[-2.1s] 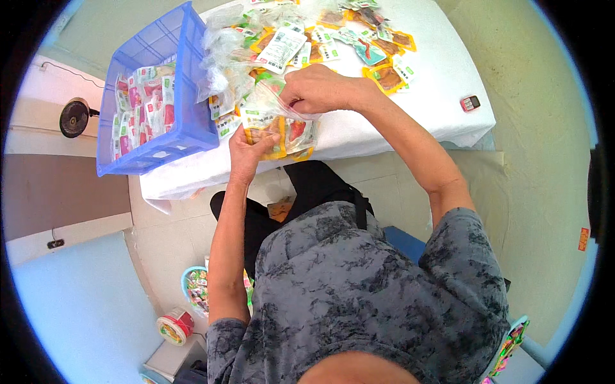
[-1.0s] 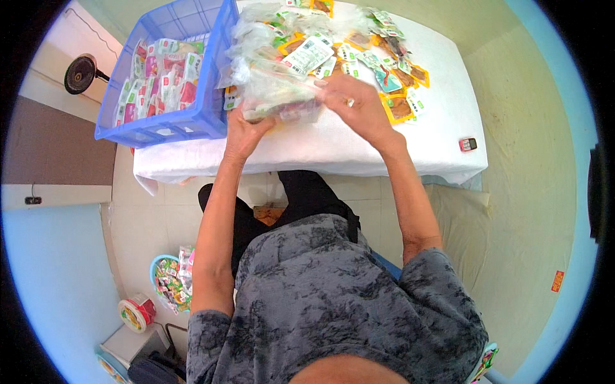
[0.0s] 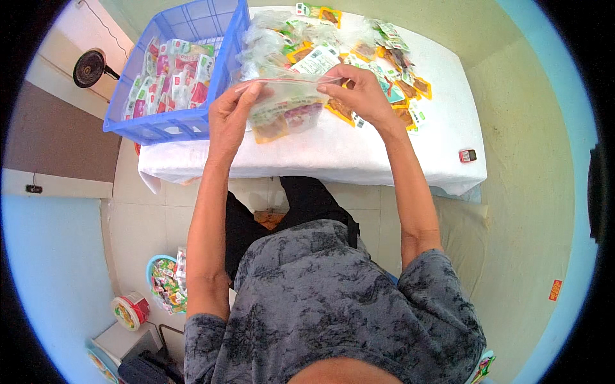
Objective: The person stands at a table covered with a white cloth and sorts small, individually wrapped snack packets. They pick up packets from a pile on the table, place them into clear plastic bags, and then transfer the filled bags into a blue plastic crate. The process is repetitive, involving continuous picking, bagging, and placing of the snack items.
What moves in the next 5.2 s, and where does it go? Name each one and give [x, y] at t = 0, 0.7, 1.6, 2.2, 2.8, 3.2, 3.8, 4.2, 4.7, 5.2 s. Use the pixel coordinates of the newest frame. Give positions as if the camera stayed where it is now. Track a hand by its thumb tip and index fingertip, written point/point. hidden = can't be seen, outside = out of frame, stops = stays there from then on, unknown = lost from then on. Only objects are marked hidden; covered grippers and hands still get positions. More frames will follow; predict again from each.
clear zip bag filled with pink and orange snack packets: [284, 108] [290, 104] [307, 119] [176, 16] [193, 56] [200, 52] stops
clear zip bag with red seal line: hidden hidden hidden hidden hidden hidden [284, 74] [305, 103] [315, 106] [293, 125]
left hand: [257, 88]/[266, 86] [257, 90]/[256, 84] [298, 130]/[287, 125] [162, 11]/[165, 22] [177, 51]/[166, 45] [175, 70]/[161, 55] [274, 148]/[269, 131] [281, 122]/[268, 95] [293, 131]/[269, 102] [251, 137]/[251, 138]
right hand: [322, 89]/[324, 78] [331, 75]/[330, 83] [320, 112]/[320, 109] [324, 121]/[323, 120] [317, 125]/[319, 123] [316, 119]/[318, 114] [312, 81]/[310, 76] [335, 120]/[334, 118] [348, 125]/[346, 121] [350, 125]/[347, 124]

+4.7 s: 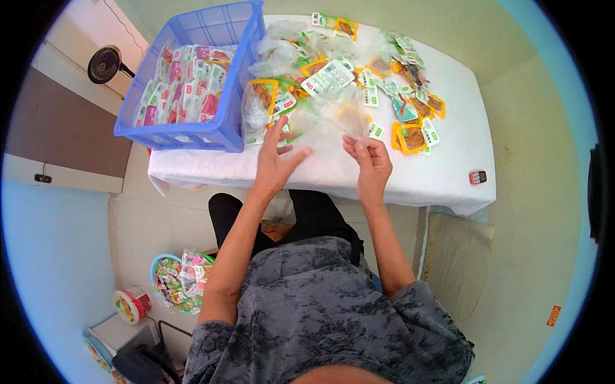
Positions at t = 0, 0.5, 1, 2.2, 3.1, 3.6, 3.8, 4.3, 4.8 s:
clear zip bag with red seal line: [327, 123] [304, 141] [291, 152] [262, 163] [269, 163] [270, 160] [269, 161] [271, 161] [274, 156]
green-edged packet of pale snack: [297, 121] [297, 121] [297, 121] [297, 121] [338, 128] [330, 146] [329, 144] [345, 138] [312, 164]
left hand: [303, 147]/[281, 115] [261, 150]/[261, 150] [286, 172]/[283, 156] [298, 159]/[284, 162] [288, 159]/[283, 161] [288, 162]/[283, 161] [287, 161]/[283, 161] [288, 158]/[282, 162] [310, 153]/[307, 137]
right hand: [359, 143]/[357, 139] [361, 143]/[357, 143] [327, 169]/[327, 160] [295, 144]/[295, 151] [344, 104]/[341, 99] [347, 141]/[360, 136] [336, 163]/[354, 153] [367, 135]/[374, 136] [326, 153]/[325, 145]

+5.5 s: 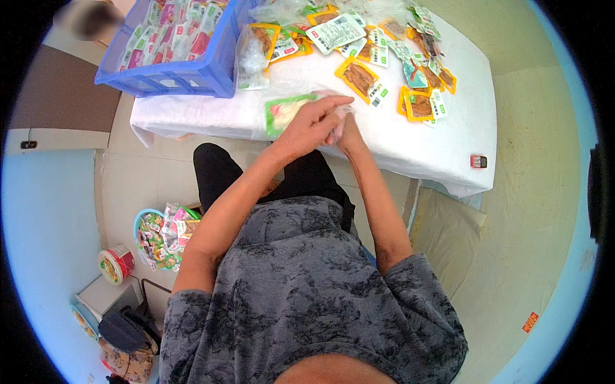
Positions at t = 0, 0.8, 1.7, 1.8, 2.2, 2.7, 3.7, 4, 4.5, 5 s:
clear zip bag with red seal line: [298, 112] [306, 113] [307, 98] [302, 99] stops
green-edged packet of pale snack: [291, 114] [288, 117] [289, 101] [281, 101] stops
bunch of empty clear plastic bags: [278, 10] [278, 10] [278, 10] [278, 10] [278, 10] [278, 10] [282, 9] outside outside [276, 0]
left hand: [345, 116]/[355, 102] [307, 74]/[312, 66] [287, 90]/[286, 66] [289, 98]/[289, 75] [294, 105]/[297, 84] [295, 107]/[299, 86] stops
right hand: [326, 107]/[315, 110] [308, 106]/[309, 99] [300, 99]/[303, 94] [301, 98]/[302, 92] [368, 86]/[362, 83] [355, 33]/[357, 26] [278, 29]/[273, 16] [322, 13]/[316, 6] [309, 6]/outside [281, 14]/outside

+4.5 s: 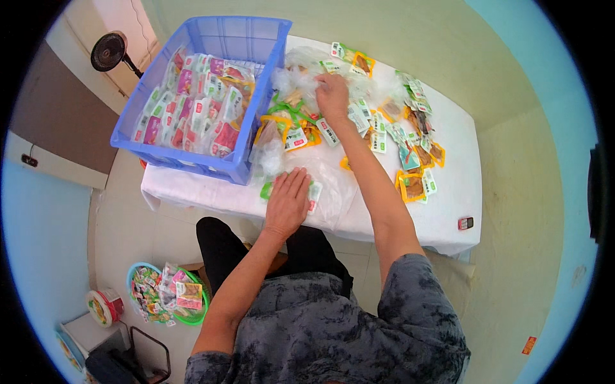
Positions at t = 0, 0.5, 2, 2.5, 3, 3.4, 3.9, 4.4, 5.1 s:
clear zip bag with red seal line: [308, 190] [308, 190] [308, 190] [308, 190] [314, 190] [315, 192] [316, 192] [317, 193] [326, 204]
green-edged packet of pale snack: [289, 105] hidden [357, 204] [386, 224] [385, 213] stops
orange-edged packet of brown snack: [350, 164] [350, 164] [350, 164] [350, 164] [350, 164] [350, 164] [362, 165] [390, 192] [342, 199]
bunch of empty clear plastic bags: [302, 81] [290, 85] [297, 96] stops
left hand: [306, 199]/[307, 175] [307, 195]/[308, 174] [337, 201]/[326, 182] [342, 226]/[331, 203] [332, 211]/[329, 204] [330, 210]/[324, 208] [328, 210]/[322, 209] [331, 197]/[325, 196] [354, 218]/[353, 210]
right hand: [317, 89]/[316, 80] [294, 100]/[298, 81] [388, 185]/[391, 185] [397, 223]/[392, 219] [396, 212]/[393, 208] [399, 201]/[410, 192] [371, 173]/[382, 169] [402, 191]/[407, 188] [357, 205]/[355, 194]

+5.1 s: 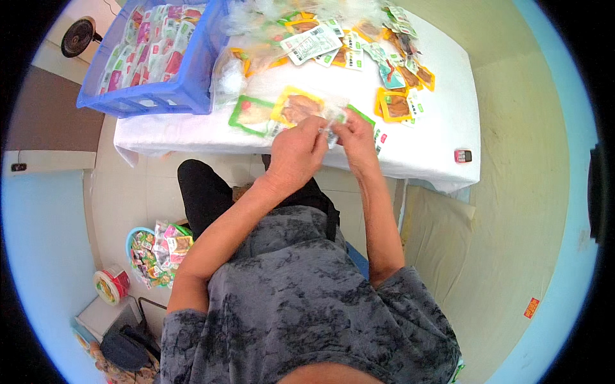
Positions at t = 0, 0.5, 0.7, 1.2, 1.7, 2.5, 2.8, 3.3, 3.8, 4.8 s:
clear zip bag with red seal line: [283, 114] [297, 112] [296, 112] [308, 111] [298, 107] [298, 107] [291, 108] [289, 110] [292, 103] [294, 106]
green-edged packet of pale snack: [258, 117] [258, 117] [258, 117] [258, 117] [258, 117] [258, 117] [258, 117] [262, 121] [266, 114] [277, 105]
green-edged packet of pale snack: [364, 129] [364, 129] [364, 129] [364, 129] [366, 132] [372, 120] [344, 134] [296, 112] [284, 91] [290, 87]
orange-edged packet of brown snack: [306, 110] [290, 99] [290, 97] [292, 93] [284, 90] [284, 90] [284, 90] [269, 91] hidden hidden
left hand: [325, 134]/[324, 125] [343, 149]/[339, 139] [301, 132]/[298, 117] [290, 132]/[295, 109] [289, 129]/[299, 106] [305, 122]/[292, 101] [321, 126]/[313, 115] [329, 134]/[328, 128] [326, 136]/[324, 128] [286, 110]/[281, 101]
right hand: [331, 123]/[328, 112] [316, 99]/[313, 92] [317, 99]/[316, 91] [318, 100]/[318, 90] [369, 145]/[391, 145] [386, 134]/[396, 139] [363, 136]/[374, 137] [326, 125]/[328, 119] [304, 104]/[309, 98] [333, 114]/[331, 108]

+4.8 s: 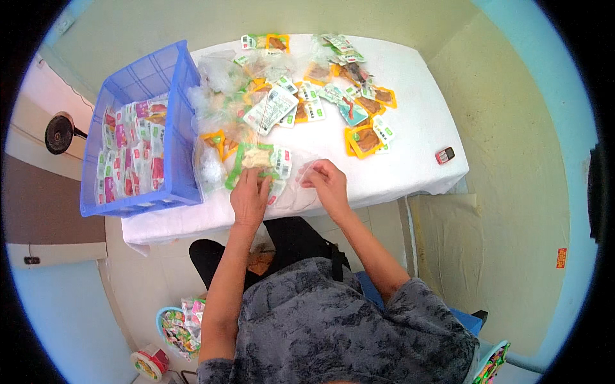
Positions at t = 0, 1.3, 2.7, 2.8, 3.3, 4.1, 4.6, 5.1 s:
green-edged packet of pale snack: [263, 159] [271, 156] [275, 151] [273, 153] [263, 161] [264, 163] [259, 161] [266, 164]
orange-edged packet of brown snack: [211, 156] [211, 156] [217, 159] [226, 155] [353, 155] [331, 184] [271, 183] [269, 193]
crumpled clear plastic bag: [209, 166] [205, 169] [218, 79] [218, 79] [218, 79] hidden hidden hidden
left hand: [268, 179]/[260, 172] [272, 182]/[263, 174] [269, 175]/[263, 170] [266, 173]/[262, 168] [243, 188]/[238, 183] [300, 189]/[295, 187] [314, 197]/[313, 190] [242, 183]/[232, 172]
right hand: [309, 170]/[306, 165] [216, 179]/[208, 170] [226, 157]/[229, 153] [231, 146]/[234, 143] [365, 155]/[368, 146] [344, 178]/[342, 173] [298, 179]/[288, 171] [281, 190]/[284, 187]

